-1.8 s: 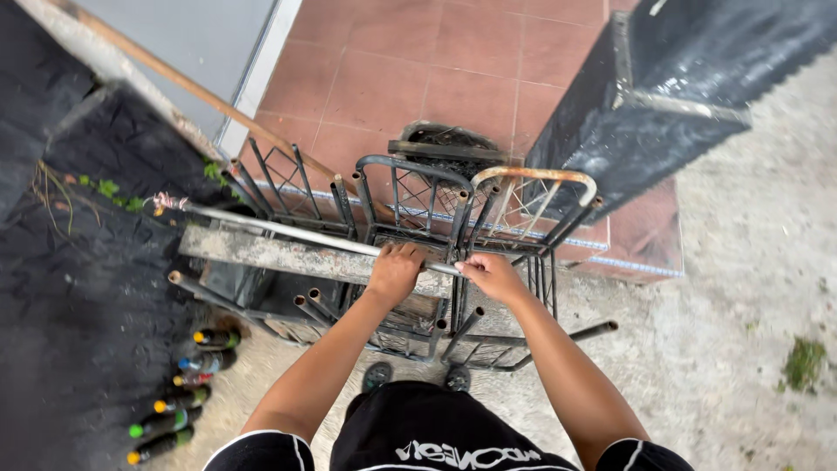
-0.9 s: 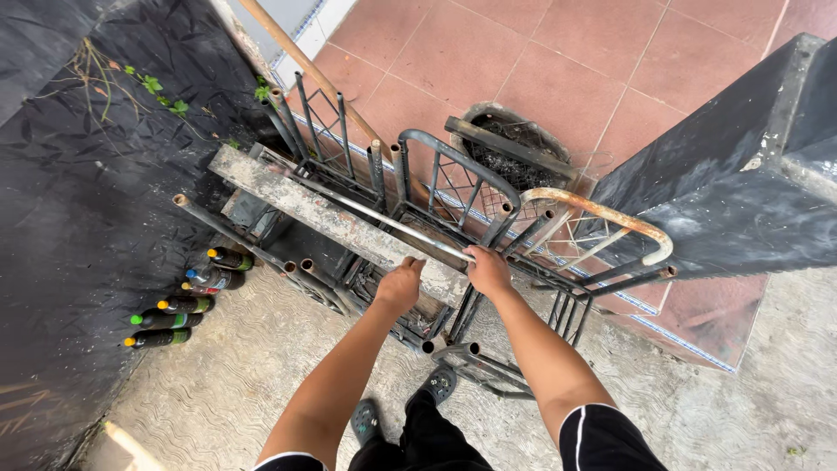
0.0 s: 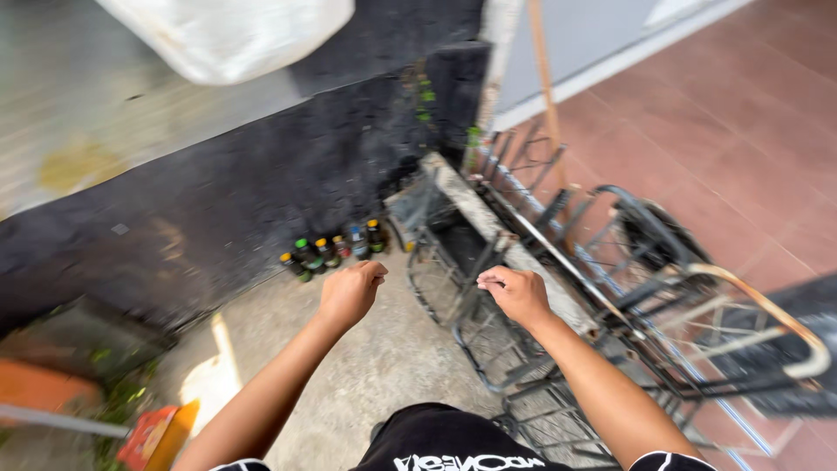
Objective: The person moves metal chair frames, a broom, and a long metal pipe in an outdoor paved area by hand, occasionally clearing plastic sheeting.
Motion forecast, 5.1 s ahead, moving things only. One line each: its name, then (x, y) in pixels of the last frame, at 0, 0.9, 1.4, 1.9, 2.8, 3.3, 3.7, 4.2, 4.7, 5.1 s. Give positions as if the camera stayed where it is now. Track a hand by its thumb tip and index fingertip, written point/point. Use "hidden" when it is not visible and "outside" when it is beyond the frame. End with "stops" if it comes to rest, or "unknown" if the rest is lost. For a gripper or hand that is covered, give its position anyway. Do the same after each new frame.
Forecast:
red broom with grey handle: (79, 424) (79, 424) (79, 424) (79, 424) outside outside outside outside outside outside
left hand: (380, 278)/(382, 275) outside outside outside outside outside outside outside outside outside
right hand: (483, 279)/(484, 275) (80, 443)/(85, 434) outside outside outside outside outside outside outside outside

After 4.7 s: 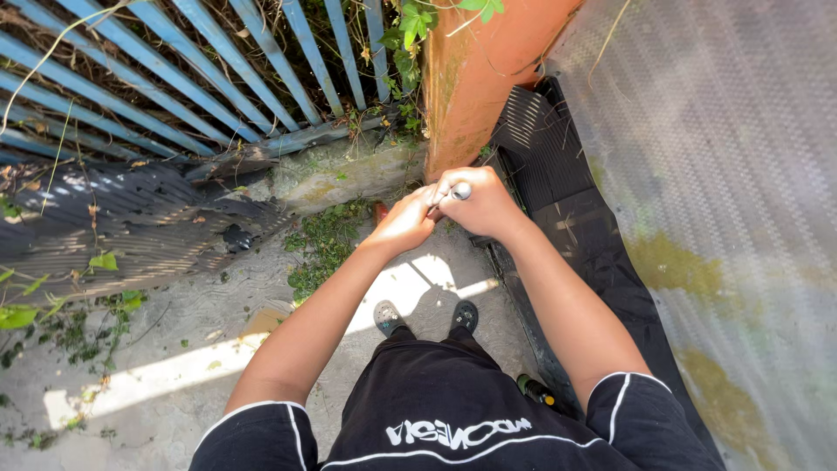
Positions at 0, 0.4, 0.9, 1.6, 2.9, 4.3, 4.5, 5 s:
red broom with grey handle: (434, 204) (440, 209) (332, 243) (384, 222) (280, 244) (367, 211) (354, 206) (370, 216)
left hand: (440, 213)/(448, 189) (443, 219)/(454, 208) (391, 238)/(398, 228) (388, 214)/(394, 208) (351, 227)/(366, 208) (369, 192)/(370, 176) (362, 192)/(370, 168) (375, 205)/(376, 185)
right hand: (444, 201)/(442, 198) (434, 210)/(432, 210) (397, 232)/(393, 232) (369, 204)/(363, 202) (363, 217)/(359, 217) (352, 180)/(347, 182) (359, 178)/(354, 179) (356, 195)/(350, 197)

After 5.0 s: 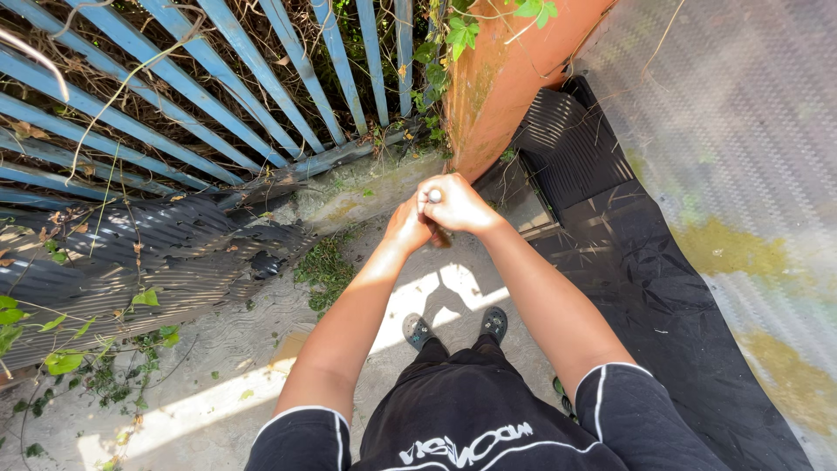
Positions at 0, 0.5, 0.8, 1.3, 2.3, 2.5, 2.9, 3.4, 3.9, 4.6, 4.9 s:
red broom with grey handle: (435, 228) (428, 220) (433, 225) (382, 286) (375, 436) outside outside outside outside outside outside
left hand: (433, 217)/(431, 198) (427, 221)/(434, 200) (445, 234)/(445, 214) (444, 258)/(446, 249) (413, 408)/(415, 401) outside/(382, 450) outside outside outside outside outside
right hand: (429, 207)/(424, 210) (429, 211)/(424, 214) (430, 231)/(426, 234) (455, 252)/(454, 254) (430, 426)/(435, 427) outside outside outside outside outside outside

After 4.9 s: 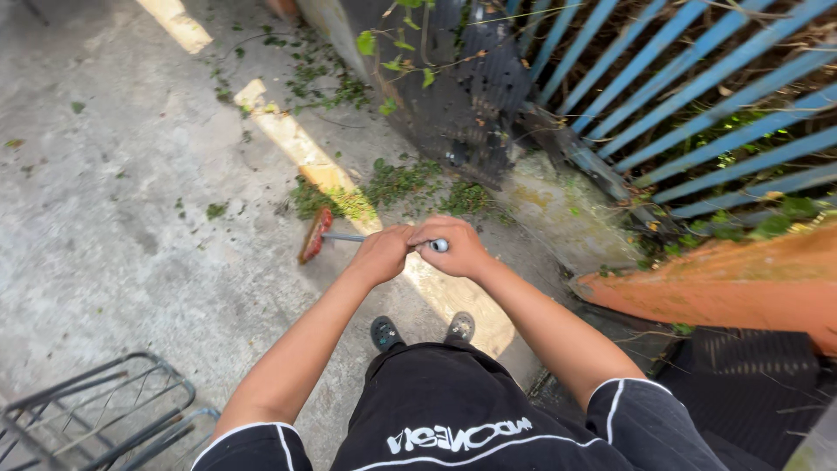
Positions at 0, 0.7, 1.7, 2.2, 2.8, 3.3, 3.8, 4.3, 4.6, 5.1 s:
red broom with grey handle: (353, 238) (619, 249) (447, 155) (325, 125) (284, 106) (385, 115) (327, 65) (377, 106) (367, 137) (249, 142)
left hand: (406, 246)/(415, 238) (606, 243)/(614, 242) (471, 144)/(479, 136) (343, 152)/(353, 131) (300, 126)/(305, 113) (375, 112)/(377, 104) (366, 83)/(369, 66) (369, 101)/(370, 96) (359, 136)/(355, 130) (295, 149)/(301, 143)
right hand: (423, 249)/(414, 243) (638, 216)/(631, 226) (473, 109)/(477, 121) (327, 135)/(335, 142) (265, 96)/(274, 107) (330, 76)/(337, 81) (354, 63)/(363, 73) (334, 54)/(349, 67) (327, 107)/(339, 114) (280, 133)/(293, 140)

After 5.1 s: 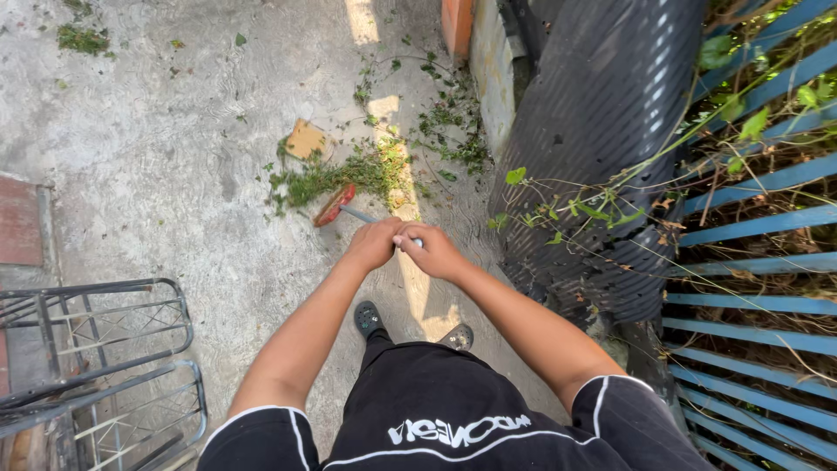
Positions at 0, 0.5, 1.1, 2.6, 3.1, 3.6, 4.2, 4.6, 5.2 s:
red broom with grey handle: (361, 216) (383, 235) (260, 176) (188, 354) (155, 215) (378, 192) (437, 161) (323, 130) (278, 89)
left hand: (396, 237)/(404, 234) (382, 212)/(381, 199) (291, 195)/(299, 184) (179, 325)/(176, 313) (220, 207)/(216, 193) (406, 185)/(403, 166) (421, 176)/(429, 169) (339, 129)/(337, 119) (353, 115)/(357, 107)
right hand: (397, 239)/(402, 247) (342, 182)/(350, 190) (266, 187)/(281, 195) (155, 329)/(147, 333) (202, 205)/(190, 202) (389, 152)/(389, 146) (396, 164)/(408, 163) (314, 111)/(326, 116) (326, 72)/(334, 91)

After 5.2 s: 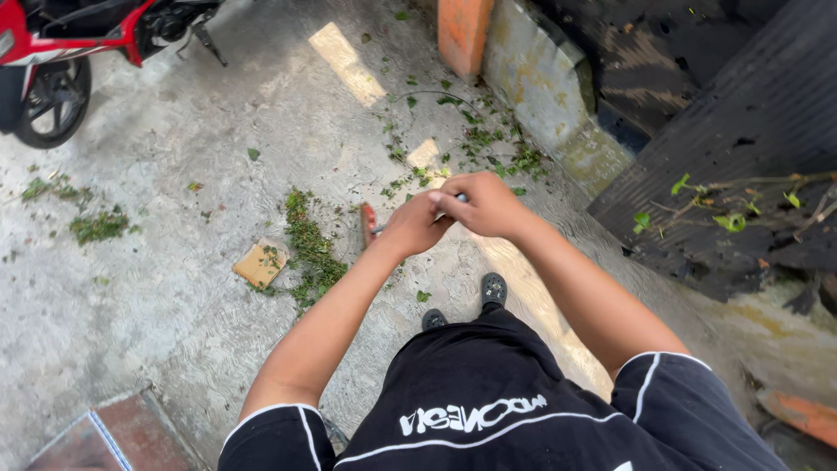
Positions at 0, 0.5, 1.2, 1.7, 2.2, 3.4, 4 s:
red broom with grey handle: (385, 229) (546, 248) (468, 202) (685, 261) (657, 299) (538, 300) (350, 268)
left hand: (452, 218)/(450, 209) (542, 229)/(551, 221) (541, 226)/(531, 221) (698, 269)/(692, 265) (670, 287)/(666, 279) (529, 271)/(525, 267) (405, 273)/(401, 265)
right hand: (434, 200)/(442, 211) (520, 204)/(526, 210) (548, 207)/(546, 223) (732, 245)/(713, 262) (695, 277)/(685, 287) (526, 262)/(522, 273) (403, 284)/(401, 283)

